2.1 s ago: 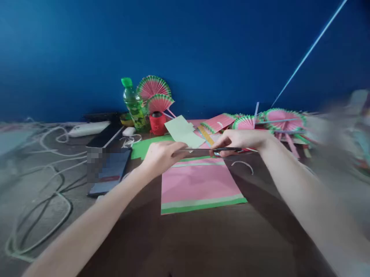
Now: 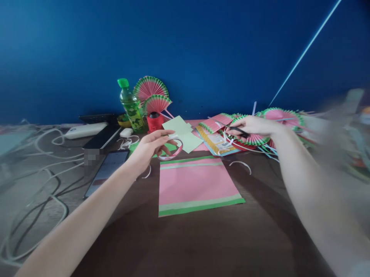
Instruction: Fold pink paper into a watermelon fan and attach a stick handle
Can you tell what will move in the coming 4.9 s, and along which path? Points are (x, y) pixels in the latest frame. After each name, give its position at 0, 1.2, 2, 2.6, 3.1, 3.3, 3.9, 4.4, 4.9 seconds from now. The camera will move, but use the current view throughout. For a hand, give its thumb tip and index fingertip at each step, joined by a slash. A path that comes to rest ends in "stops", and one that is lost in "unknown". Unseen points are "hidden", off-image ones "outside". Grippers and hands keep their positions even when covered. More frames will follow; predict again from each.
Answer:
black-handled scissors: (234, 129) hidden (217, 145) stops
thin roll of double-sided tape: (170, 148) (181, 149) (180, 149) (177, 149) (175, 147) (174, 146) (173, 144) (179, 148) (178, 151)
left hand: (170, 137)/(175, 133) (187, 148)/(182, 144) (184, 147)/(179, 144) (180, 148)/(178, 142) (180, 147)/(177, 139) (178, 146)/(177, 138) (180, 149)/(178, 134) (183, 150)/(188, 137) (181, 147)/(188, 141)
right hand: (229, 135)/(226, 136) (189, 139)/(181, 133) (185, 147)/(186, 149) (184, 152)/(183, 155) (183, 155)/(182, 157) (182, 154)/(180, 156) (182, 153)/(180, 155) (186, 140)/(189, 140) (192, 131)/(194, 138)

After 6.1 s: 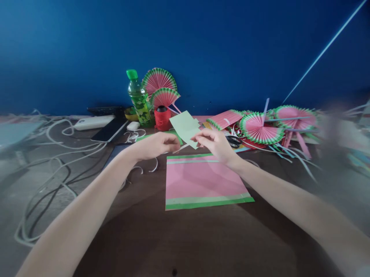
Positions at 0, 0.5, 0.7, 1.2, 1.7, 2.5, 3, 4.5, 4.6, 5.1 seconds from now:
strip of white tape: (185, 147) (181, 158) (180, 159) (179, 161) stops
left hand: (181, 147)/(176, 152) (178, 156)/(178, 159) (175, 159)/(175, 161) (172, 161)/(170, 163) (175, 161)/(169, 163) (175, 161)/(168, 163) (174, 161)/(168, 163) (171, 163)/(162, 163) (171, 163)/(163, 163) (161, 155)/(158, 151)
right hand: (196, 138)/(191, 141) (186, 156)/(191, 160) (185, 156)/(190, 161) (183, 159)/(189, 163) (183, 160)/(187, 162) (181, 160)/(187, 162) (181, 161)/(187, 162) (189, 160)/(193, 160) stops

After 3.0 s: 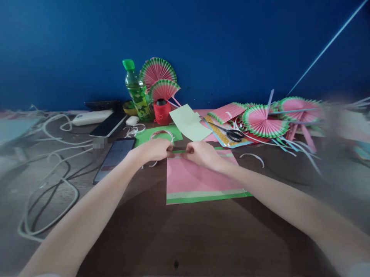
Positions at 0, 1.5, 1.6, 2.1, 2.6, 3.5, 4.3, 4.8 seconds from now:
thin roll of double-sided tape: (161, 139) (159, 138) (159, 138) (160, 138) (173, 135) (176, 138) (168, 137) (167, 141)
left hand: (174, 156)/(168, 158) (171, 158)/(162, 158) (171, 158)/(162, 158) (161, 150)/(158, 146) (180, 138)/(175, 140) (181, 136)/(183, 142) (177, 129)/(179, 134) (177, 132)/(178, 137)
right hand: (181, 155)/(187, 157) (189, 155)/(193, 154) (190, 155)/(195, 154) (192, 155)/(193, 154) (194, 132)/(188, 127) (193, 128)/(196, 132) (198, 122)/(198, 127) (196, 129)/(195, 131)

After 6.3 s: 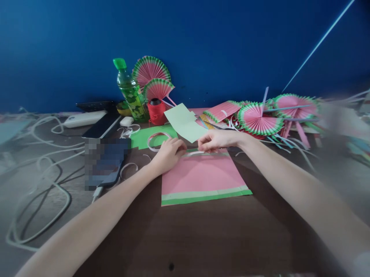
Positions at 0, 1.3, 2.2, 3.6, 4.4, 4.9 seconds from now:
thin roll of double-sided tape: (159, 142) (159, 142) (159, 142) (159, 142) (162, 142) (168, 134)
left hand: (184, 150)/(186, 151) (184, 153)/(187, 154) (183, 153)/(188, 156) (182, 153)/(189, 156) (165, 133)/(172, 135) (173, 135)/(170, 133)
right hand: (198, 153)/(204, 153) (199, 156)/(204, 154) (200, 156)/(204, 155) (202, 155)/(211, 151) (200, 156)/(207, 152) (190, 136)/(184, 135)

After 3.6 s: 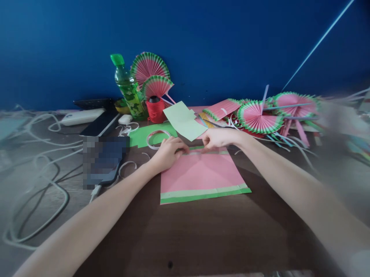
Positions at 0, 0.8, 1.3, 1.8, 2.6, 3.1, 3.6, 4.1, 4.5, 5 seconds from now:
thin roll of double-sided tape: (159, 139) (160, 140) (167, 132) (180, 136) (181, 138) (180, 138) (182, 140) (180, 139) (180, 140) (179, 137)
left hand: (181, 151)/(188, 154) (164, 131)/(171, 133) (172, 133)/(169, 131) (187, 139)/(183, 125) (185, 138)/(183, 125) (184, 136)/(181, 126) (186, 133)/(183, 130) (181, 136)/(179, 138) (182, 134)/(180, 138) (183, 137)/(182, 131)
right hand: (201, 153)/(210, 150) (199, 154)/(206, 151) (189, 134)/(183, 133) (184, 137)/(174, 126) (184, 135)/(177, 132) (185, 134)/(183, 134) (186, 132)/(181, 128) (187, 135)/(185, 124) (186, 139)/(180, 133) (186, 135)/(186, 127)

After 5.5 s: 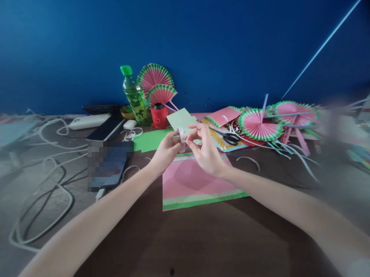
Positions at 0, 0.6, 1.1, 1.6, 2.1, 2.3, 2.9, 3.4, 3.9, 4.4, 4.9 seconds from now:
thin roll of double-sided tape: (182, 142) (182, 142) (186, 143) (185, 142) (161, 144) stops
strip of white tape: hidden hidden (192, 139) (193, 138) (202, 143) (199, 143) (199, 134) (211, 150) (207, 154) stops
left hand: (186, 143)/(185, 134) (184, 140)/(188, 131) (189, 143)/(195, 140) (183, 140)/(191, 138) (167, 145)/(164, 146) (184, 141)/(184, 145) (192, 145)/(190, 150) (204, 155)/(204, 150) (199, 158)/(202, 148) (200, 158)/(203, 148) (202, 155)/(203, 148)
right hand: (190, 141)/(189, 129) (191, 135)/(193, 125) (192, 131)/(195, 120) (197, 127)/(196, 117) (201, 140)/(199, 132) (200, 141)/(198, 132) (207, 130)/(210, 129) (219, 157)/(227, 153) (214, 158)/(224, 155) stops

